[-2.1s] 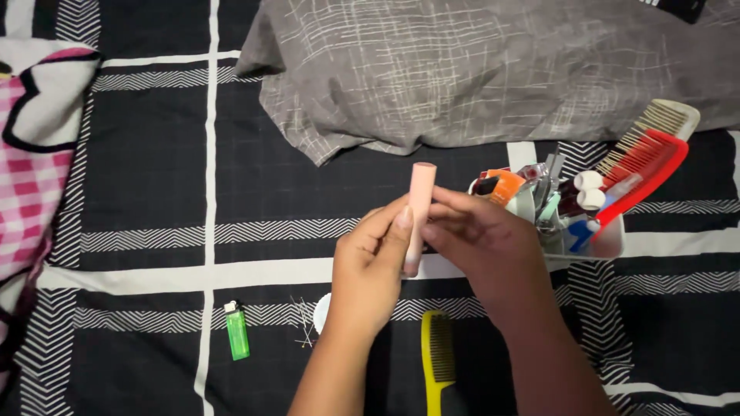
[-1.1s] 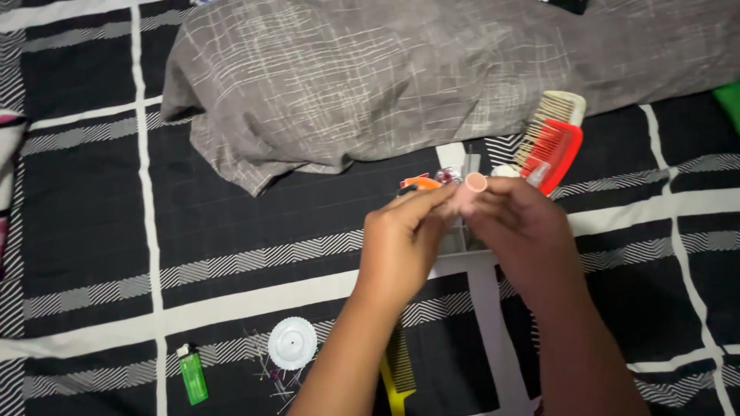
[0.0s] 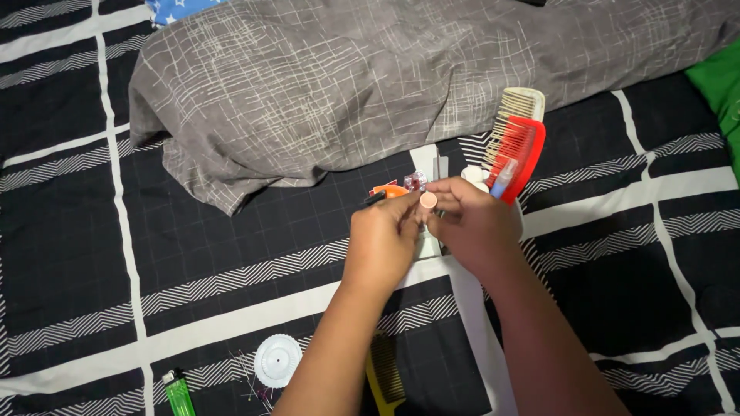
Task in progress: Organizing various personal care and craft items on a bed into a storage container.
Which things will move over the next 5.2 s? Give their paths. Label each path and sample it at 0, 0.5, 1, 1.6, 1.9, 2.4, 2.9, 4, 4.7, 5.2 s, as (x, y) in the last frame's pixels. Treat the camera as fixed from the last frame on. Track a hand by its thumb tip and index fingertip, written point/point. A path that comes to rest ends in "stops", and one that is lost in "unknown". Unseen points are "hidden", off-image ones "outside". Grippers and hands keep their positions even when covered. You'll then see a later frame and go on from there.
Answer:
pink cosmetic tube: (428, 203) (431, 199) (420, 188) stops
yellow comb: (385, 379) (385, 379) (385, 379) (385, 379) (385, 379) (390, 359) (398, 355) (448, 250) (523, 196) (494, 207)
left hand: (417, 215)/(419, 190) (416, 209)/(417, 183) (383, 205)/(387, 178) (324, 262)/(326, 236) (334, 285)/(336, 258) (369, 327)/(361, 310) (372, 342)/(372, 328) (442, 266)/(444, 247) (579, 195)/(572, 171) (530, 201)/(523, 184)
right hand: (427, 219)/(427, 192) (427, 210)/(430, 176) (401, 208)/(397, 179) (337, 261)/(335, 231) (348, 279)/(346, 256) (386, 327)/(384, 301) (400, 339)/(413, 319) (482, 272)/(481, 257) (605, 205)/(606, 194) (551, 205)/(549, 188)

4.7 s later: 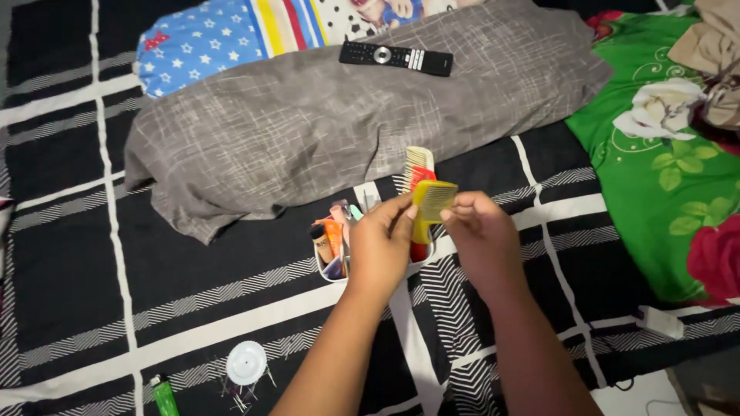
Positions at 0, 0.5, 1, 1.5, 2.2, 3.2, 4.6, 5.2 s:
yellow comb: (428, 210) (418, 220) (417, 202) (446, 179) stops
white round pin holder wheel: (246, 363) (246, 363) (246, 363) (246, 363) (246, 363) (233, 318) (236, 314) (233, 318)
left hand: (414, 209)/(414, 193) (409, 213)/(407, 202) (404, 211)/(399, 195) (314, 232)/(312, 206) (107, 364)/(111, 337) (202, 329)/(204, 324) (205, 323)/(201, 314) (196, 323)/(204, 317)
right hand: (443, 215)/(446, 207) (433, 216)/(434, 204) (417, 215)/(421, 190) (345, 232)/(343, 204) (159, 354)/(159, 322) (239, 310)/(240, 300) (233, 307)/(236, 299) (231, 312)/(232, 300)

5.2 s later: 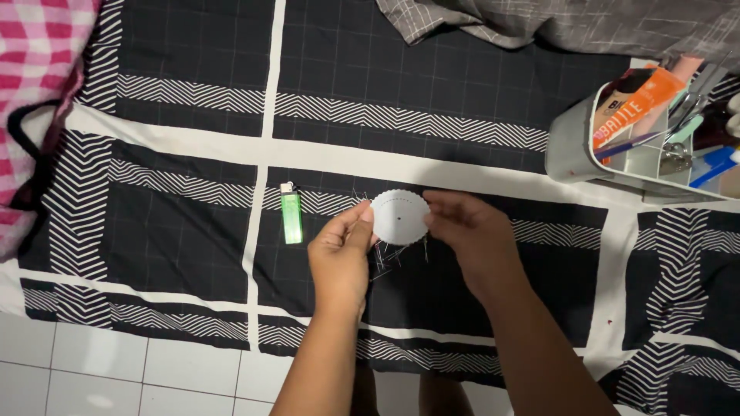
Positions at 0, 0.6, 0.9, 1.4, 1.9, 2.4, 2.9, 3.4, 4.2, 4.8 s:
white round pin holder wheel: (399, 217) (405, 218) (417, 212) (429, 216) (444, 258) (421, 240) (424, 233) (417, 235) (411, 233) (411, 234)
thin sewing pin: hidden hidden hidden hidden hidden (459, 209) (467, 213) (454, 210) (446, 206) (445, 206)
left hand: (367, 211)/(372, 202) (380, 223)/(366, 194) (394, 214)/(392, 192) (412, 213)/(415, 197) (436, 251)/(436, 238) (413, 240)/(409, 229) (411, 239)/(407, 222) (400, 239)/(400, 223) (393, 237)/(392, 221) (393, 237)/(392, 220)
right hand: (428, 219)/(426, 199) (438, 230)/(427, 223) (445, 209)/(443, 189) (466, 209)/(462, 198) (472, 221)/(470, 221) (456, 215)/(468, 211) (484, 200)/(483, 198) (470, 199)/(468, 196) (459, 203)/(456, 199) (454, 203)/(450, 200)

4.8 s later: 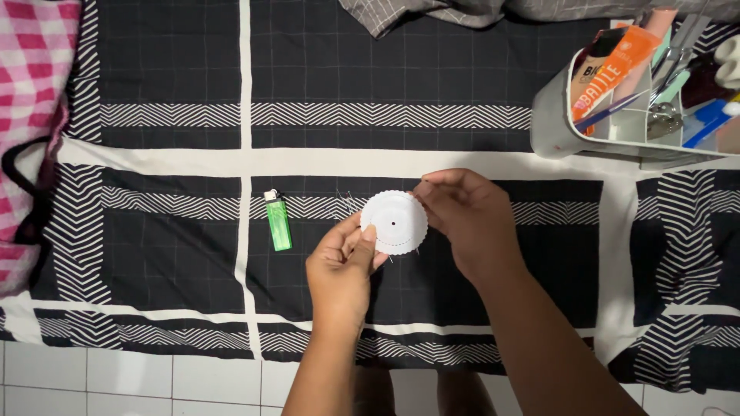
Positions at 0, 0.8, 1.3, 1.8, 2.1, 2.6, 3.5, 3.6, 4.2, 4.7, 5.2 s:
white round pin holder wheel: (393, 223) (393, 220) (390, 219) (376, 226) (368, 227) (375, 229) (358, 265) (355, 258) (362, 216) (360, 220) (366, 230)
thin sewing pin: (417, 191) (416, 190) (406, 192) hidden hidden hidden hidden hidden hidden hidden (368, 208)
left hand: (369, 229)/(369, 211) (371, 225)/(369, 209) (367, 225)/(366, 209) (354, 236)/(355, 221) (350, 241)/(348, 230) (367, 250)/(343, 225) (351, 287)/(332, 254) (349, 279)/(325, 248) (359, 237)/(334, 210) (356, 242)/(332, 214) (358, 250)/(338, 215)
right hand: (426, 186)/(423, 184) (419, 191)/(420, 187) (411, 195)/(409, 193) (404, 219)/(412, 183) (403, 229)/(402, 212) (404, 229)/(400, 209) (401, 255)/(398, 239) (415, 231)/(413, 219) (401, 206)/(406, 202) (400, 214)/(401, 205) (397, 196)/(391, 190)

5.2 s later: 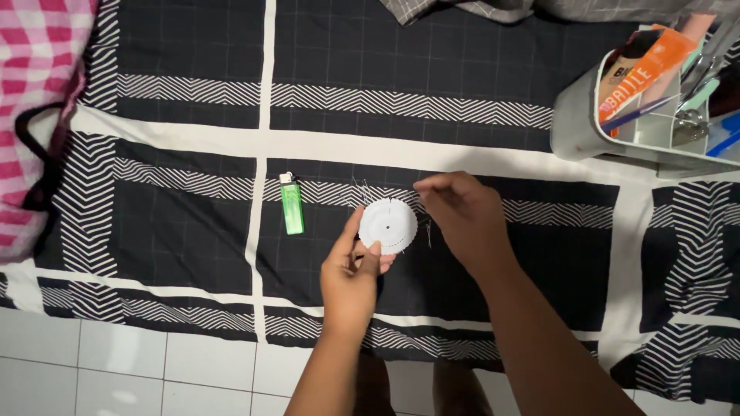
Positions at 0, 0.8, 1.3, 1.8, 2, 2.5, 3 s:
right hand: (425, 194)/(419, 187) (422, 195)/(416, 188) (412, 187)/(413, 173) (416, 182)/(413, 175) (416, 182)/(415, 177) (413, 188)/(411, 183) (413, 187)/(410, 183)

